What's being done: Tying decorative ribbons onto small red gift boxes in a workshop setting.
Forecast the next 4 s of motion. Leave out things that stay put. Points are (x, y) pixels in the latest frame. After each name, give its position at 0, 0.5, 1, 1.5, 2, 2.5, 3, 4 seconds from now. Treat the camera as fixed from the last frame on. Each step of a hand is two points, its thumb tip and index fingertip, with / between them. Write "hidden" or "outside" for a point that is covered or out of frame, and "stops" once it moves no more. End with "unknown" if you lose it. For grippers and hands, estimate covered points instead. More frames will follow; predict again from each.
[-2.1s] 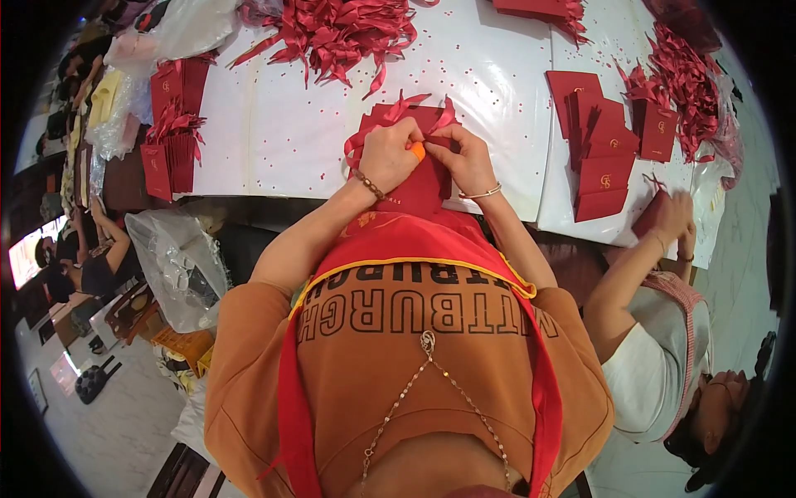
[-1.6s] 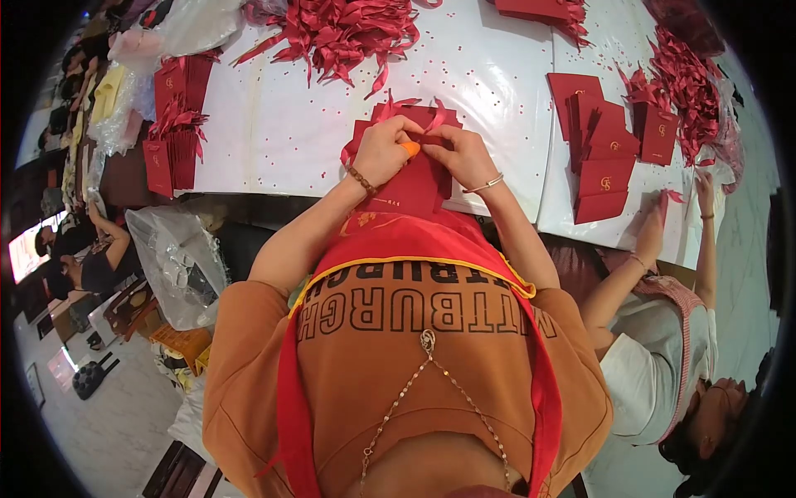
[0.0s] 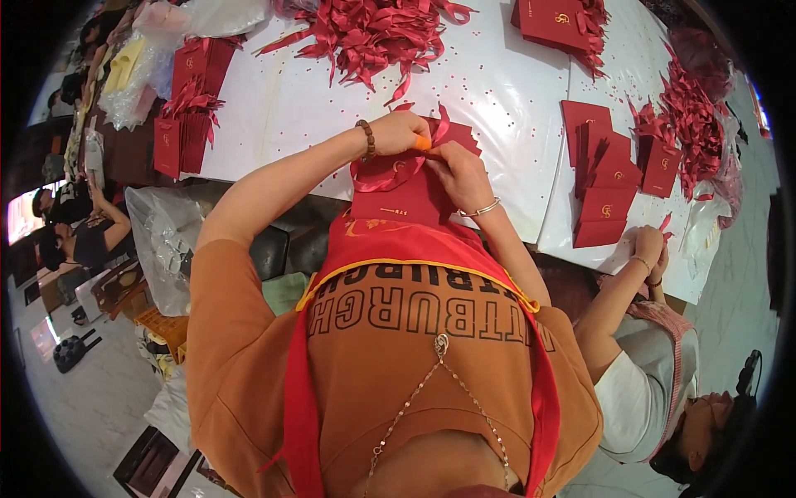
red paper gift bag: (396, 184) (394, 181) (396, 180) (396, 182) (393, 183) (392, 177) (408, 146) (269, 134)
red satin ribbon: (388, 182) (386, 178) (387, 178) (385, 178) (382, 181) (395, 141) (435, 107) (267, 105)
left hand: (425, 144)/(423, 147) (416, 96)/(416, 106) (411, 116)/(386, 113) (429, 127)/(429, 124) (432, 121)/(412, 134) (419, 67)/(413, 79) (399, 125)/(400, 108) (383, 93)/(376, 85)
right hand: (431, 163)/(432, 153) (431, 163)/(436, 154) (432, 161)/(436, 153) (426, 161)/(428, 151) (420, 160)/(423, 146) (414, 167)/(424, 137) (457, 120)/(465, 117) (412, 172)/(432, 126)

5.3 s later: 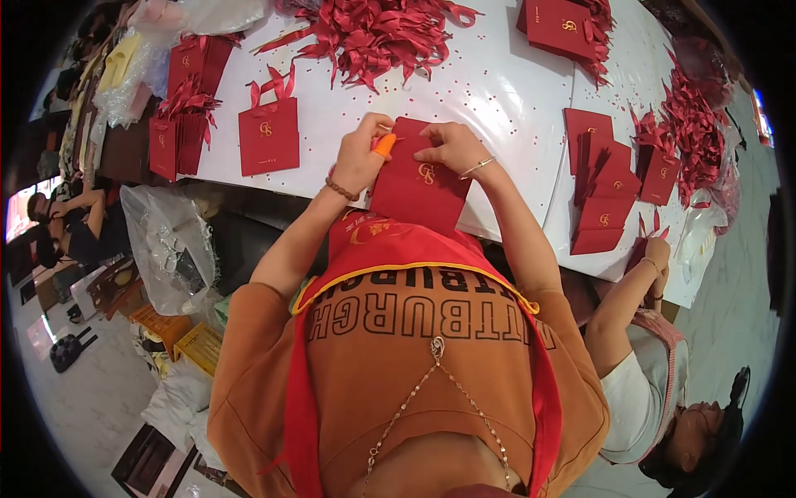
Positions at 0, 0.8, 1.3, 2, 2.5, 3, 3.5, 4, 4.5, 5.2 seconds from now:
red satin ribbon: (377, 141) (341, 144) (343, 140) (343, 138) (345, 139) (344, 138) (346, 138) (342, 134) (376, 164) (341, 131)
left hand: (388, 140)/(391, 128) (403, 145)/(408, 137) (404, 140)/(409, 134) (409, 149)/(410, 145) (411, 146)/(412, 139) (407, 145)/(410, 139) (407, 142)/(407, 131) (414, 149)/(409, 138) (399, 148)/(390, 153) (398, 137)/(389, 109)
right hand: (418, 158)/(424, 138) (417, 157)/(416, 138) (422, 153)/(420, 136) (418, 155)/(418, 136) (418, 155)/(418, 137) (420, 155)/(419, 135) (419, 156)/(416, 135) (420, 155)/(424, 141) (403, 165)/(412, 155) (416, 151)/(419, 134)

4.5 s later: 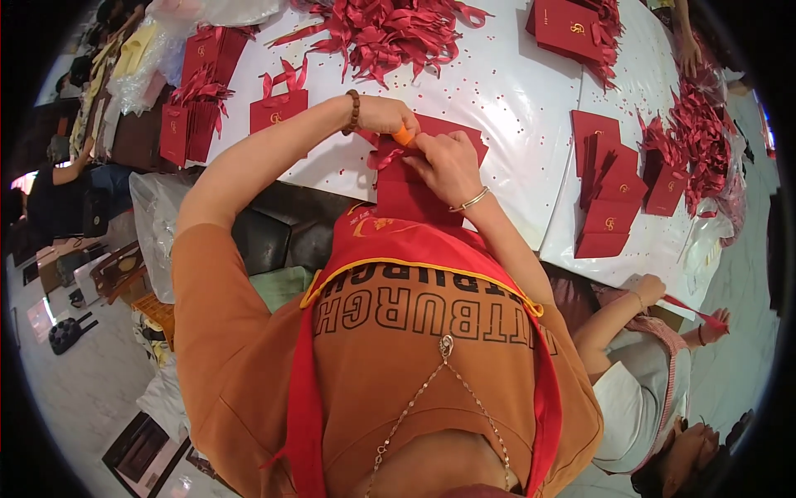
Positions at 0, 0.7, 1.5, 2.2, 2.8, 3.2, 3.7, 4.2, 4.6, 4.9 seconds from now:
red paper gift bag: (415, 182) (427, 178) (430, 174) (426, 178) (430, 182) (428, 183) (428, 183) (426, 185) (411, 185) (411, 187)
red satin ribbon: (383, 157) (351, 124) (346, 125) (424, 131) (394, 138) (391, 139) (391, 140) (388, 140) (392, 188) (392, 191)
left hand: (407, 142)/(397, 147) (407, 132)/(399, 105) (282, 125)/(280, 118) (417, 131)/(426, 124) (437, 156)/(443, 145) (436, 159)/(437, 151) (440, 156)/(433, 155) (441, 157)/(434, 153) (433, 144)/(426, 150) (426, 147)/(432, 158)
right hand: (410, 158)/(419, 148) (424, 146)/(427, 130) (426, 147)/(431, 132) (443, 156)/(452, 138) (453, 164)/(464, 152) (450, 164)/(460, 152) (453, 162)/(457, 147) (452, 162)/(452, 148) (441, 162)/(448, 149) (440, 165)/(450, 153)

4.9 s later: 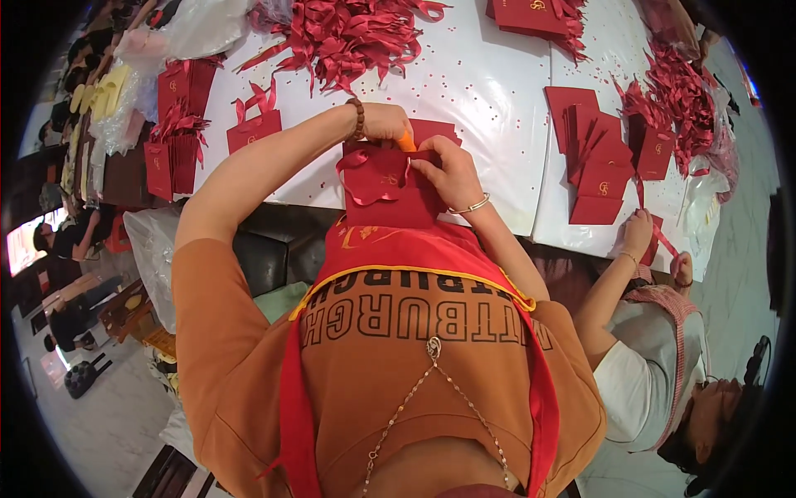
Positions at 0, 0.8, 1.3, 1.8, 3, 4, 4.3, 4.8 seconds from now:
red paper gift bag: (391, 189) (381, 177) (416, 169) (410, 168) (405, 174) stops
red satin ribbon: (373, 197) (388, 144) (474, 109) (424, 107) (416, 113) stops
red satin ribbon: hidden hidden hidden hidden (353, 105) (344, 119) stops
left hand: (399, 147)/(408, 157) (393, 61)/(397, 66) (417, 119)/(424, 112) (398, 75)/(401, 70) (382, 149)/(385, 149) (392, 146)/(391, 139) (388, 145)/(390, 139) (393, 142)/(386, 129)
right hand: (416, 164)/(424, 150) (420, 172)/(423, 162) (440, 136)/(445, 123) (443, 139)/(450, 134) (404, 155)/(410, 133) (406, 152)/(404, 132) (404, 155)/(402, 133) (400, 156)/(401, 139)

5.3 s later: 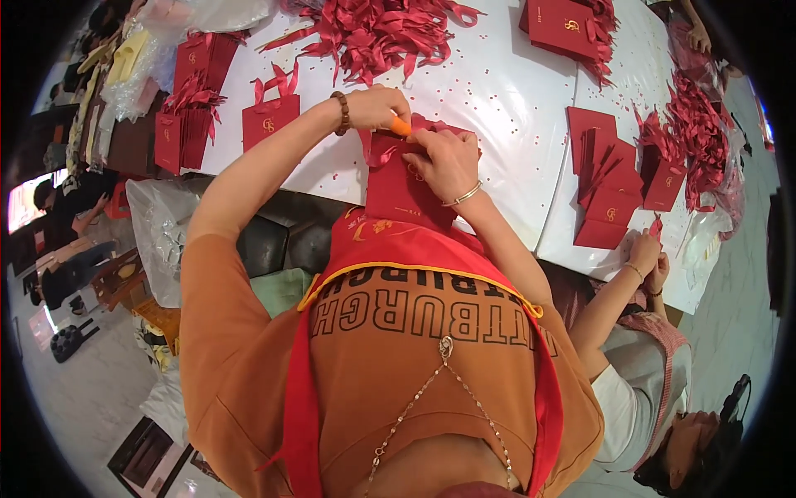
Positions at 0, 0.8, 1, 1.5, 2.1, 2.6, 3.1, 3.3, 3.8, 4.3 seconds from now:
red satin ribbon: (377, 154) (379, 156) (382, 158) (364, 152) (392, 159) (368, 118) (368, 138) (368, 138) (371, 139) (373, 147)
left hand: (398, 132)/(394, 131) (412, 121)/(402, 125) (380, 82)/(370, 90) (370, 106)/(366, 108) (404, 144)/(399, 138) (356, 69)/(359, 65) (426, 149)/(427, 141) (426, 150)/(429, 140) (429, 151)/(437, 139) (430, 152)/(434, 147)
right hand: (410, 155)/(413, 143) (404, 163)/(405, 152) (414, 157)/(418, 149) (412, 158)/(417, 147) (436, 170)/(446, 148) (434, 167)/(446, 152) (437, 161)/(448, 149) stops

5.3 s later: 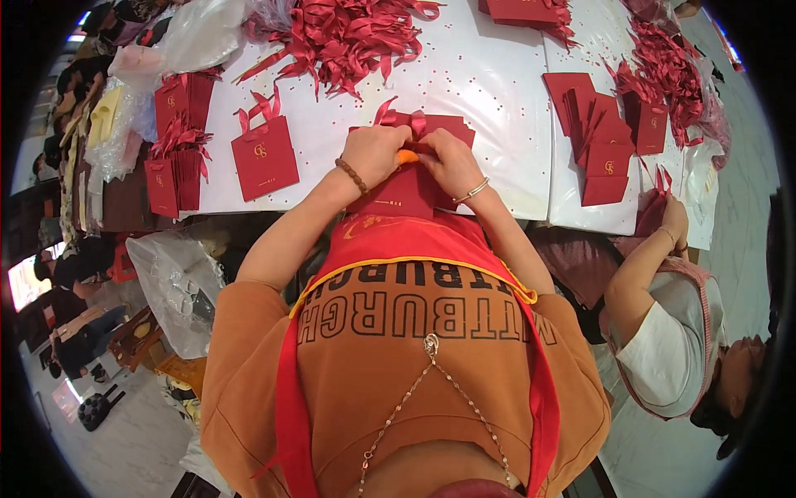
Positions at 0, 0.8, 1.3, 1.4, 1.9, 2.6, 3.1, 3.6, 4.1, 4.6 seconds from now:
red paper gift bag: (392, 176) (389, 172) (382, 170) (383, 169) (386, 167) (385, 168) (261, 162) (256, 160) (253, 151) (253, 151)
red satin ribbon: (386, 115) (376, 158) (373, 166) (374, 164) (376, 158) (381, 123) (254, 132) (252, 119) (240, 122) (240, 122)
left hand: (411, 151)/(408, 138) (419, 133)/(412, 134) (389, 105)/(381, 102) (388, 102)/(381, 98) (411, 120)/(404, 126) (383, 140)/(373, 115) (251, 147)/(227, 133) (284, 141)/(261, 129) (388, 52)/(400, 41) (338, 23)/(343, 8)
right hand: (422, 156)/(423, 146) (421, 156)/(421, 148) (419, 156)/(419, 147) (420, 156)/(420, 147) (418, 145)/(420, 121) (413, 130)/(425, 124) (407, 133)/(409, 119) (426, 151)/(444, 119) stops

